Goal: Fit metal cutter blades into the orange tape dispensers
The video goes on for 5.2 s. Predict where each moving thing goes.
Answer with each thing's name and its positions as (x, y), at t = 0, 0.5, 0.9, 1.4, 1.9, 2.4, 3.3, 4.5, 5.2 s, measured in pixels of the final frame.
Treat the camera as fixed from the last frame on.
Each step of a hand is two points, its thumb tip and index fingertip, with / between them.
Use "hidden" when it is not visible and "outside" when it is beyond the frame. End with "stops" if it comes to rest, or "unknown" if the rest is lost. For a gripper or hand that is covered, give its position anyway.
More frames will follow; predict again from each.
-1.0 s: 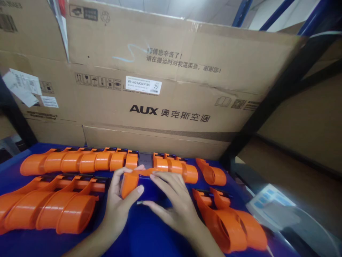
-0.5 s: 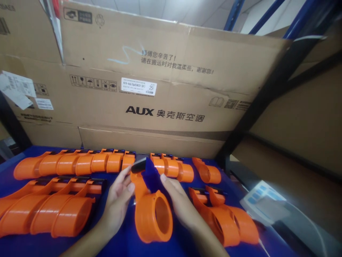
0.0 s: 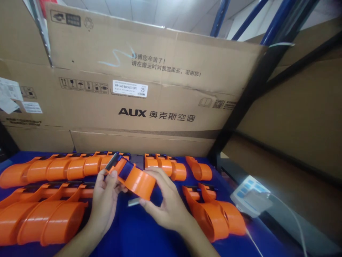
orange tape dispenser: (134, 178) (156, 167) (198, 156) (192, 162) (192, 172) stops
orange tape dispenser: (199, 169) (199, 169) (199, 169) (202, 164) (204, 158) (207, 152) (120, 206) (128, 218) (128, 214)
metal cutter blade: (134, 202) (134, 202) (134, 202) (134, 202) (134, 202) (134, 202) (138, 200) (153, 175) (147, 173)
left hand: (116, 170)/(114, 166) (125, 172)/(125, 168) (124, 172)/(133, 178) (127, 174)/(133, 177) (129, 175)/(134, 179) (130, 175)/(133, 179) (125, 172)/(124, 177) (136, 180)/(139, 181) (134, 177)/(136, 181)
right hand: (141, 199)/(146, 171) (165, 170)/(168, 170) (199, 150)/(207, 154) (188, 159)/(195, 153) (199, 162)/(202, 157) (206, 154)/(212, 149) (140, 203)/(136, 197) (152, 176)/(153, 180) (157, 175)/(154, 173)

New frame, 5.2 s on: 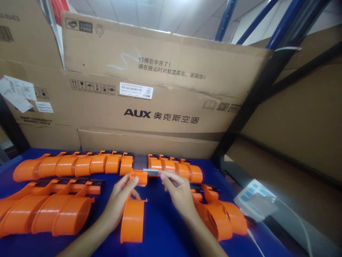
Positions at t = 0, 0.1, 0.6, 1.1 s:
metal cutter blade: (152, 172) (151, 172) (144, 174) (133, 167)
left hand: (138, 176)/(140, 180) (139, 177)/(141, 180) (144, 182)/(146, 180) (131, 174)/(129, 180)
right hand: (161, 174)/(157, 173) (160, 176)/(157, 176) (154, 182)/(148, 179) (135, 209)/(130, 198)

